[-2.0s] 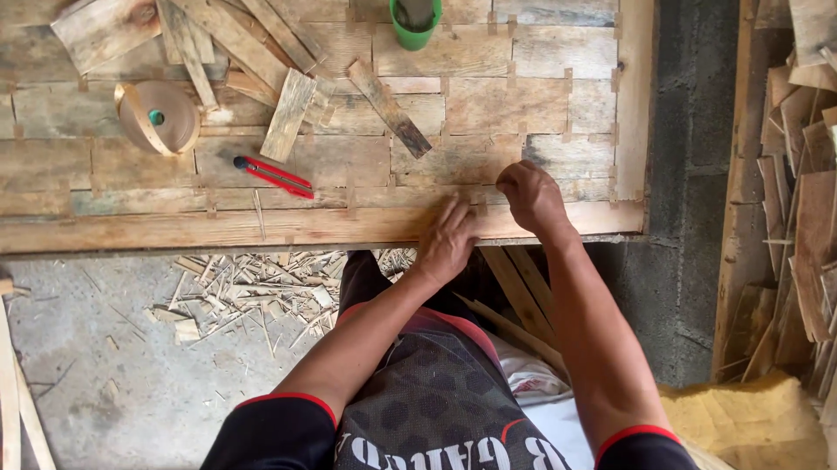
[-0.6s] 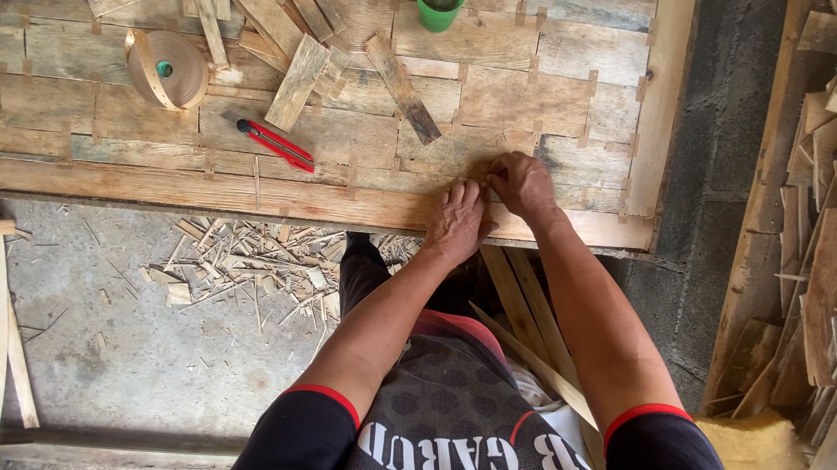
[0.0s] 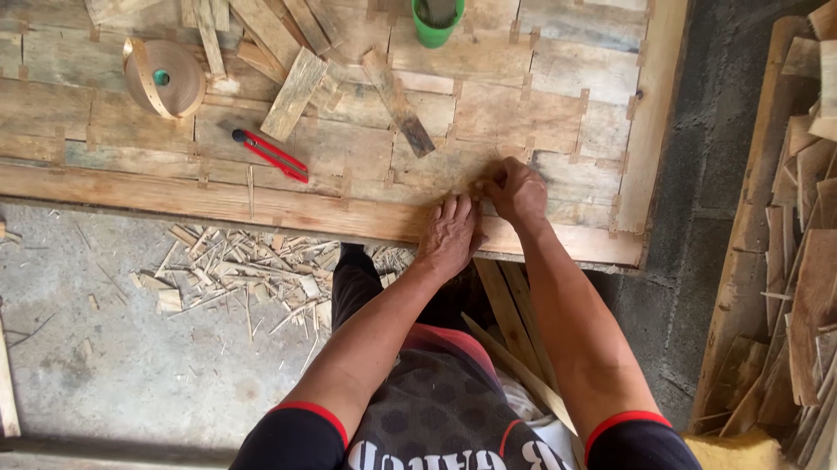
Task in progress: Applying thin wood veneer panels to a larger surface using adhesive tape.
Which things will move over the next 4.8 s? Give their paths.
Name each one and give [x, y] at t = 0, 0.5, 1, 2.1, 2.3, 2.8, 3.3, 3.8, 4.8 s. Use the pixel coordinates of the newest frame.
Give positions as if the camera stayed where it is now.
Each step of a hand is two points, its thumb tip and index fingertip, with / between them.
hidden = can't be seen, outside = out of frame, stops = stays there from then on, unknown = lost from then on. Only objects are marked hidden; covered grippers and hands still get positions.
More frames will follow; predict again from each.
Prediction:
roll of brown tape: [163, 78] [163, 78] [163, 78] [163, 78] [163, 78] [155, 93] [138, 90] [106, 102] outside
dark-tipped veneer strip: [398, 103] [398, 103] [398, 103] [370, 104] [389, 109] [326, 90] [291, 80] [292, 8] [237, 5]
bunch of veneer offcuts: [262, 37] [262, 37] [262, 37] [262, 37] [262, 37] [262, 37] [262, 37] [262, 37] [228, 26]
left hand: [485, 237]/[472, 198] [479, 242]/[468, 201] [453, 265]/[445, 220] [139, 170]/[133, 162] [69, 124]/[23, 101] [18, 80]/[8, 62] [135, 126]/[68, 49] [125, 138]/[76, 67] [61, 35]/outside
right hand: [476, 183]/[496, 178] [474, 187]/[500, 175] [504, 194]/[511, 179] [351, 149]/[363, 121] [360, 148]/[376, 132] [245, 123]/[255, 116] [223, 116]/[241, 116] [237, 48]/[247, 38] [167, 71]/outside

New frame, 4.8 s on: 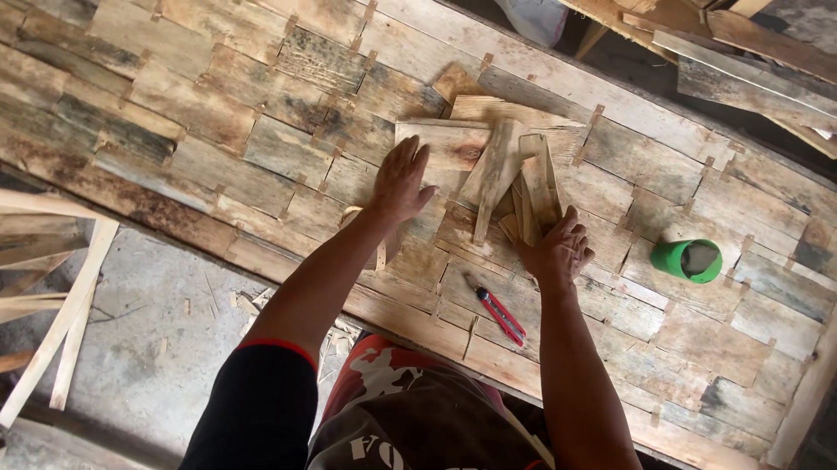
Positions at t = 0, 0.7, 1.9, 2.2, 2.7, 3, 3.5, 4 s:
dark-tipped veneer strip: [540, 183] [546, 203] [469, 215] [446, 216] [404, 182] [399, 181] [403, 173] [428, 180]
bunch of veneer offcuts: [497, 172] [508, 190] [470, 230] [447, 234] [407, 196] [403, 192] [406, 185] [421, 182]
wide pale veneer piece: [513, 115] [513, 115] [513, 115] [513, 115] [513, 115] [491, 120] [519, 92] [462, 129]
left hand: [436, 188]/[424, 143] [443, 183]/[446, 123] [481, 230]/[468, 219] [449, 219]/[442, 201] [403, 172]/[396, 161] [405, 173]/[393, 162] [409, 169]/[395, 157] [425, 153]/[393, 156]
right hand: [512, 246]/[578, 208] [512, 255]/[584, 226] [480, 239]/[487, 223] [542, 229]/[555, 212] [486, 150]/[512, 107] [479, 150]/[505, 99] [542, 108]/[550, 83] [493, 151]/[497, 119]

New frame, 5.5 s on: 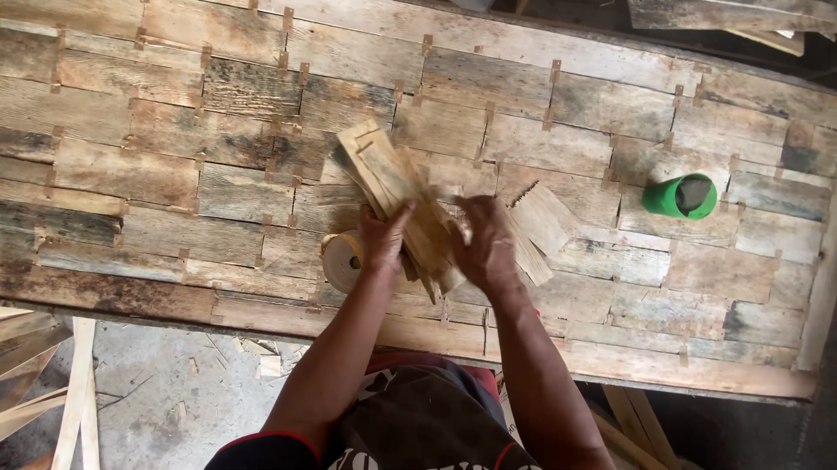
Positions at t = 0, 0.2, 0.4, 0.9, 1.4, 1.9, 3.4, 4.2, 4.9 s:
bunch of veneer offcuts: [395, 202] [382, 203] [371, 198] [402, 206] [440, 188] [476, 175] outside outside outside
short jagged veneer piece: [543, 222] [543, 222] [536, 217] [547, 214] [513, 211] [579, 190] outside hidden hidden
left hand: [413, 203]/[388, 192] [395, 200]/[368, 188] [383, 194]/[357, 185] [418, 207]/[389, 190] [471, 215]/[454, 198] [522, 197]/[511, 188] [562, 208]/[530, 163] [554, 206]/[522, 162] [552, 219]/[513, 175]
right hand: [449, 228]/[455, 199] [500, 247]/[520, 228] [510, 256]/[531, 231] [542, 234]/[575, 203] [487, 237]/[496, 211] [523, 257]/[547, 203] outside outside [633, 215]/[707, 162]

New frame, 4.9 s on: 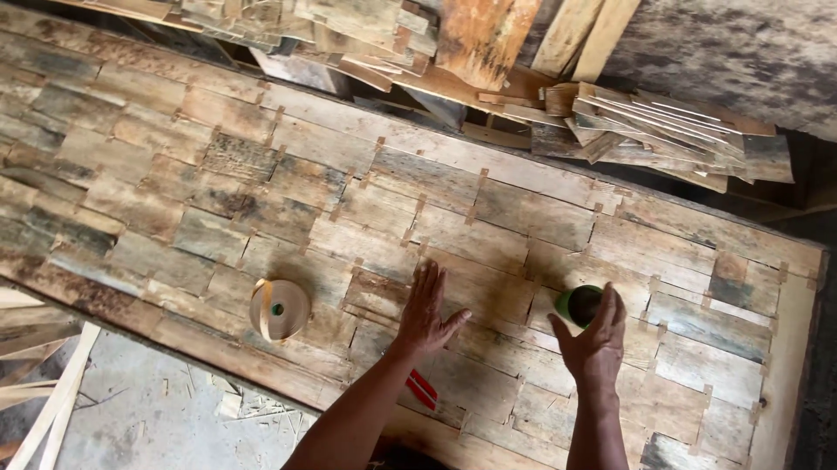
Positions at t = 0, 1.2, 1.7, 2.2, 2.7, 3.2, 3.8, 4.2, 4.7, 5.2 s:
roll of brown tape: [279, 309] [223, 320] [199, 307] [68, 226] [51, 221] [50, 277] stops
green plastic cup with sponge: [581, 305] [321, 260] [194, 217] [100, 180] [120, 221] stops
red utility knife: [418, 386] [418, 386] [418, 386] [418, 386] [418, 386] [418, 386] [412, 368] [471, 408] [465, 431] [336, 305]
left hand: [468, 313]/[441, 266] [272, 349]/[214, 296] [257, 330]/[196, 279] [149, 242]/[60, 231] [154, 249]/[70, 232] [248, 298]/[220, 263] [326, 411]/[313, 357] [365, 441]/[355, 402] outside outside
right hand: [541, 323]/[607, 283] [335, 273]/[364, 229] [239, 234]/[248, 184] [171, 207]/[158, 156] [191, 215]/[202, 169] [347, 360]/[364, 334] [398, 398]/[400, 389] [436, 442]/[440, 440] [414, 441]/[416, 436] [299, 326]/[304, 322]

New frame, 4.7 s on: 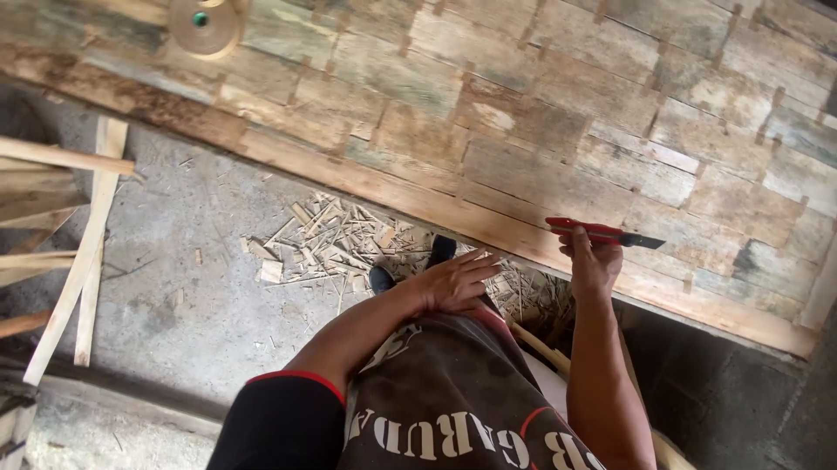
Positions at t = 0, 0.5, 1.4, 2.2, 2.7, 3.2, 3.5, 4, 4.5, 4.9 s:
red utility knife: [599, 232] [458, 121] [422, 79] [416, 73] [447, 68] [444, 98] [452, 96] [451, 98] [462, 88] [457, 84]
left hand: [481, 295]/[476, 287] [337, 326]/[338, 333] [369, 363]/[378, 355] [375, 355]/[380, 344] [375, 358]/[383, 347] [377, 353]/[382, 349] [374, 349]/[379, 346] [327, 270]/[321, 260] [397, 170]/[376, 131] [393, 175]/[376, 130]
right hand: [577, 225]/[574, 224] [436, 128]/[438, 126] [396, 92]/[401, 85] [394, 79]/[403, 76] [424, 66]/[433, 68] [432, 91]/[440, 92] [430, 104]/[435, 100] [432, 99]/[438, 98] [439, 81]/[458, 86] [428, 73]/[440, 75]

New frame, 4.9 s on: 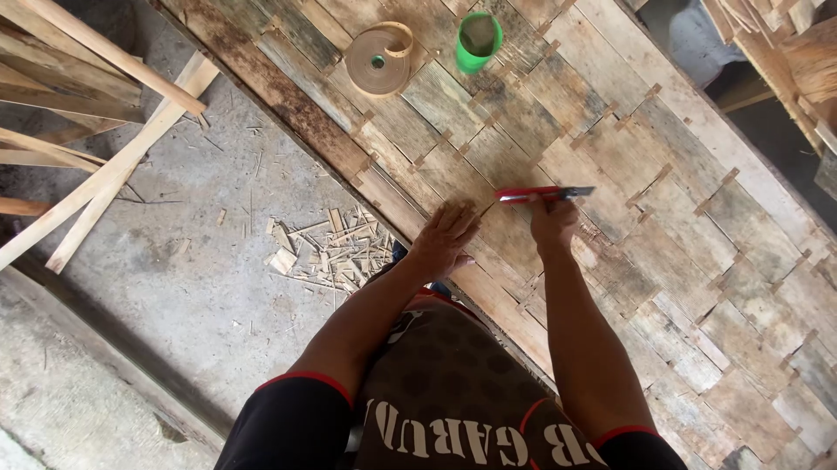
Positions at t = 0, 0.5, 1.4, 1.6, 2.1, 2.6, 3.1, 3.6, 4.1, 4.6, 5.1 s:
red utility knife: [541, 195] [556, 197] [548, 153] [549, 150] [530, 163] [495, 163] [502, 162] [525, 142] [529, 134] [504, 155] [572, 128]
left hand: [472, 265]/[479, 221] [470, 259]/[477, 218] [470, 235]/[462, 195] [468, 235]/[460, 194] [466, 231]/[455, 193] [457, 235]/[451, 202] [456, 234]/[451, 201] [469, 214]/[457, 173] [475, 184]/[470, 142] [475, 183]/[472, 142] [494, 180]/[494, 137]
right hand: [541, 191]/[548, 197] [541, 198]/[545, 203] [538, 155]/[545, 157] [538, 151]/[543, 152] [527, 162]/[532, 161] [492, 164]/[496, 166] [489, 173]/[495, 172] [516, 147]/[525, 146] [520, 135]/[525, 136] [502, 158]/[503, 157] [563, 126]/[570, 131]

